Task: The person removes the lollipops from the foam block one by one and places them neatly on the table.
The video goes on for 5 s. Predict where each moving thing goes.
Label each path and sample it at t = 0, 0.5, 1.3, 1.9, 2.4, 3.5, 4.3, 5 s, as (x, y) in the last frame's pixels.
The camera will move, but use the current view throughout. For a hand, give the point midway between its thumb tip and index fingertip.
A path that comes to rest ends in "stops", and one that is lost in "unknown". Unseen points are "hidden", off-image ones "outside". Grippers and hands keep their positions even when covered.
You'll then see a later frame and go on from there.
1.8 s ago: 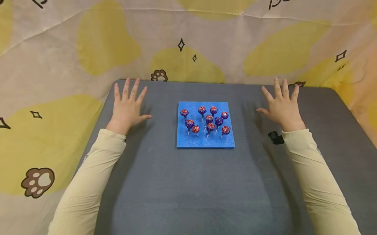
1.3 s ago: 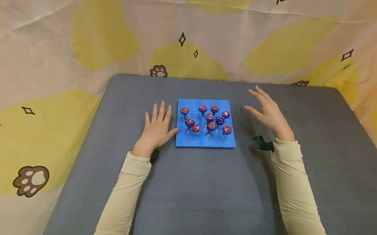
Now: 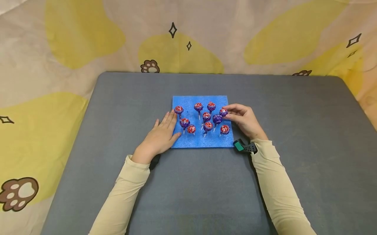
purple wrapped lollipop: (223, 114) (224, 112) (242, 105) (237, 107) stops
right hand: (223, 113) (224, 110) (242, 103) (237, 103) (236, 102) (234, 102) (216, 118) (219, 116)

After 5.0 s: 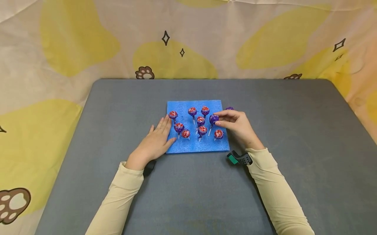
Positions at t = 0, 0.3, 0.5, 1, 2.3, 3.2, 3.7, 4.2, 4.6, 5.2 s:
purple wrapped lollipop: (214, 121) (214, 121) (214, 119) (222, 114) (239, 111) stops
right hand: (212, 119) (212, 119) (214, 117) (222, 112) (240, 108) (238, 111) (239, 111) (240, 111) (240, 110) (238, 109)

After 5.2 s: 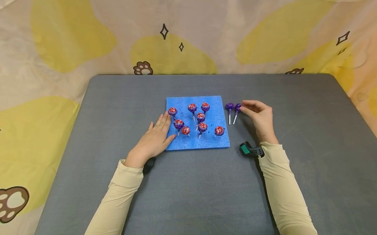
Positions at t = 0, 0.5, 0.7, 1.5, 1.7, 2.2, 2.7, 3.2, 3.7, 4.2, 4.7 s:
purple wrapped lollipop: (219, 131) (219, 131) (219, 131) (220, 131) (220, 131) (220, 129) (221, 127) (225, 123) (233, 115) (245, 111) (249, 111)
right hand: (239, 105) (222, 126) (219, 130) (216, 133) (217, 132) (217, 131) (218, 129) (222, 124) (231, 115) (243, 110) (250, 108)

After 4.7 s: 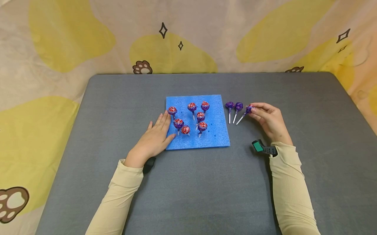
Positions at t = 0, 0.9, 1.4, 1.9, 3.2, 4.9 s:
right hand: (250, 107) (248, 106) (248, 107) (247, 107) (233, 106) (201, 128)

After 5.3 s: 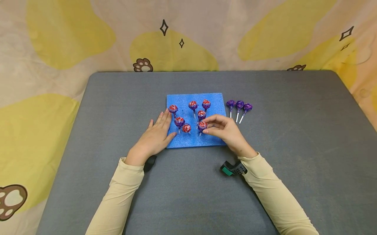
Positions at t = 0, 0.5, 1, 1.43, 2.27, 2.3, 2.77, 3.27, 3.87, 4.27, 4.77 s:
purple wrapped lollipop: (202, 127) (204, 124) (206, 123) (211, 119) (221, 114) (222, 113) (229, 110) (235, 108) (245, 105) (250, 105) (256, 106)
right hand: (201, 127) (203, 125) (205, 124) (210, 120) (220, 113) (221, 113) (229, 109) (235, 107) (245, 105) (251, 104) (257, 105)

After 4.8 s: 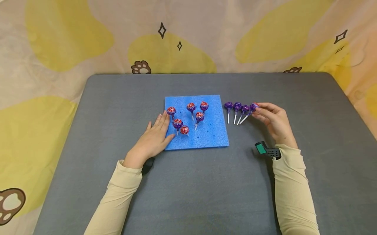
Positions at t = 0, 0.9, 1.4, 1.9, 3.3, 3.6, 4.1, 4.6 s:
right hand: (254, 107) (255, 111) (253, 109) (253, 109) (252, 110) (253, 109) (255, 106) (242, 105)

